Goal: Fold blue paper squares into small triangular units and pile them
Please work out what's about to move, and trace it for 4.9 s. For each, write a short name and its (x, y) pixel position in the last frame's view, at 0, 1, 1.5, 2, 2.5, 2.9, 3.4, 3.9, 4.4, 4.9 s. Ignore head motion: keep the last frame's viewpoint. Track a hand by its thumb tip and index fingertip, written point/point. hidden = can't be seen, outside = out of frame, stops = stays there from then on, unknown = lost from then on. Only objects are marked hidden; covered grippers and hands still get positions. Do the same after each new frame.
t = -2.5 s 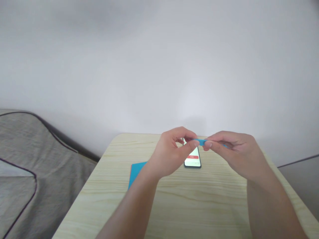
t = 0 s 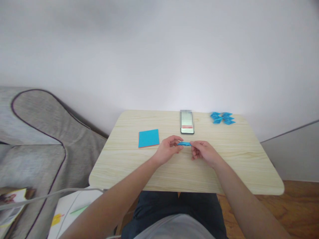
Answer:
right hand: (190, 143)/(193, 151) (190, 142)/(189, 142) (191, 144)/(190, 140) (189, 145)/(188, 145) (189, 144)/(188, 144) (190, 145)/(189, 144) (192, 145)/(191, 144) (191, 146)/(188, 145) stops

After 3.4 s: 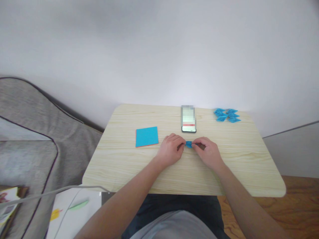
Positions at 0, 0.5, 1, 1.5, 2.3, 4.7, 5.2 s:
folded blue paper unit: (189, 144) (189, 144) (189, 144) (188, 144) (191, 144) (242, 112) (242, 112)
left hand: (182, 145)/(186, 146) (183, 145)/(186, 146) (183, 145)/(186, 146) (182, 146)/(186, 146) (184, 145)/(187, 146) (151, 145)/(152, 136) (148, 143)/(148, 140)

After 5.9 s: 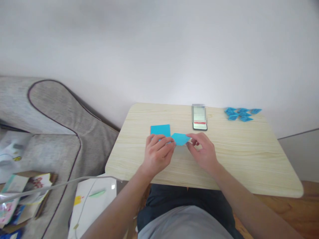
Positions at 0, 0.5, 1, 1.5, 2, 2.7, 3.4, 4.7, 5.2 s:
blue paper sheet: (180, 139) (204, 156) (204, 154) (203, 151) stops
left hand: (173, 147)/(176, 146) (196, 161)/(197, 163) (192, 159)/(195, 154) (194, 159)/(199, 155) stops
right hand: (190, 144)/(187, 136) (212, 165)/(209, 162) (205, 152)/(205, 153) (204, 152)/(204, 152) (204, 152)/(204, 152) (203, 151)/(204, 151) (203, 150)/(204, 151) (204, 150)/(206, 145) (207, 151)/(210, 145)

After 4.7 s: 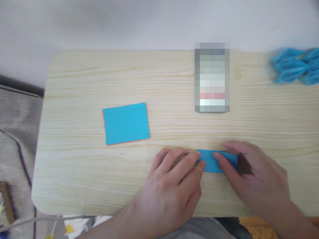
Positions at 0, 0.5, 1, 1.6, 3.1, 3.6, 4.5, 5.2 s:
blue paper sheet: (217, 161) (216, 161) (218, 163) (219, 168) (221, 169) (229, 173) (244, 213) outside
left hand: (199, 180)/(210, 166) (200, 178)/(210, 167) (206, 169)/(208, 168) (206, 175)/(208, 170) (205, 183)/(213, 169) (213, 186)/(218, 179) (237, 217)/(223, 201) (249, 232)/(230, 211)
right hand: (220, 155)/(224, 146) (225, 156)/(232, 145) (225, 158)/(228, 148) (220, 172)/(221, 161) (229, 179)/(228, 166) (236, 183)/(237, 173) (261, 220)/(242, 203) outside

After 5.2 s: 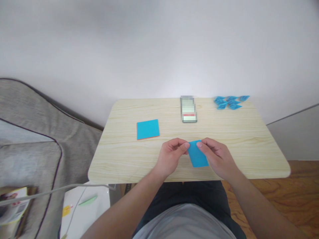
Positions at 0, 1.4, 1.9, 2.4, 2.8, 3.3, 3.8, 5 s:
blue paper sheet: (198, 153) (192, 151) (186, 146) (189, 147) (189, 147) (185, 149) stops
left hand: (191, 144)/(190, 148) (191, 148)/(190, 151) (185, 141)/(183, 150) (188, 143)/(185, 149) (183, 152)/(189, 148) (183, 156)/(185, 155) (182, 156)/(181, 154) (183, 150)/(184, 144)
right hand: (198, 144)/(200, 154) (197, 145)/(198, 144) (198, 151)/(192, 145) (198, 150)/(193, 146) (196, 149)/(191, 148) (193, 154)/(190, 153) (190, 148)/(192, 151) (190, 144)/(191, 147)

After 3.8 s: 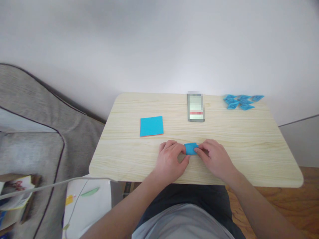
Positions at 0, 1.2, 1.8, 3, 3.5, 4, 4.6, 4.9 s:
blue paper sheet: (191, 149) (191, 148) (191, 148) (197, 152) (202, 154) stops
left hand: (187, 157)/(186, 155) (189, 151)/(190, 145) (190, 153)/(191, 146) (193, 148)/(192, 149) (195, 153)/(196, 151) (198, 156)/(200, 154) stops
right hand: (196, 149)/(198, 153) (196, 145)/(197, 148) (196, 145)/(198, 142) (202, 154)/(203, 147) (209, 155)/(210, 148) (210, 161)/(209, 153) stops

